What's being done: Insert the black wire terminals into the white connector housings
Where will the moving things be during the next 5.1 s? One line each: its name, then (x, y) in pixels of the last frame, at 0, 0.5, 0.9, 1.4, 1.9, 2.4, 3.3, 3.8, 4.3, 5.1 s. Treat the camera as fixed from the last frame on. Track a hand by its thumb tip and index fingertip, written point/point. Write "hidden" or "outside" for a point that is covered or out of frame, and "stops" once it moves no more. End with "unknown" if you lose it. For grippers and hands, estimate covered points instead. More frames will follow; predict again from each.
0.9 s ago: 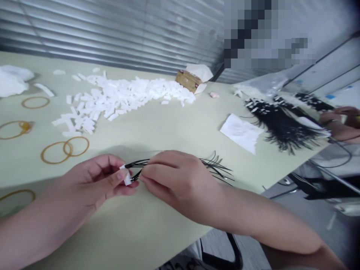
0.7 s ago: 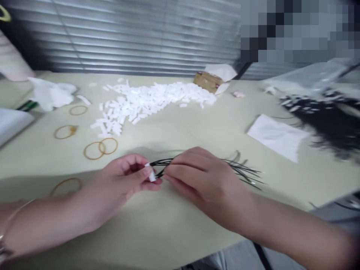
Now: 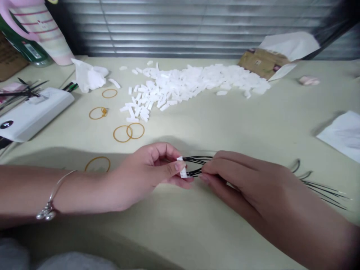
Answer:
bundle of black wires: (204, 160) (199, 162) (243, 160) (209, 162) (211, 161) (202, 159) (198, 159) (250, 170) (199, 163) (250, 169)
right hand: (207, 175)/(203, 188) (204, 179)/(204, 193) (200, 181)/(198, 191) (220, 179)/(212, 184) unknown

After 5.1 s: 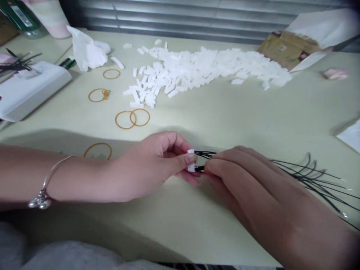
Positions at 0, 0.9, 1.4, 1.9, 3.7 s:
white connector housing: (191, 160) (196, 166) (192, 165) (196, 167) (269, 152)
bundle of black wires: (278, 165) (216, 159) (275, 167) (209, 160) outside
left hand: (201, 157)/(191, 160) (205, 165)/(202, 163) (202, 163)/(198, 164) (203, 166)/(201, 165) (191, 145)/(190, 139)
right hand: (216, 181)/(203, 185) (215, 181)/(211, 187) (214, 185)/(209, 192) (223, 175)/(214, 175) unknown

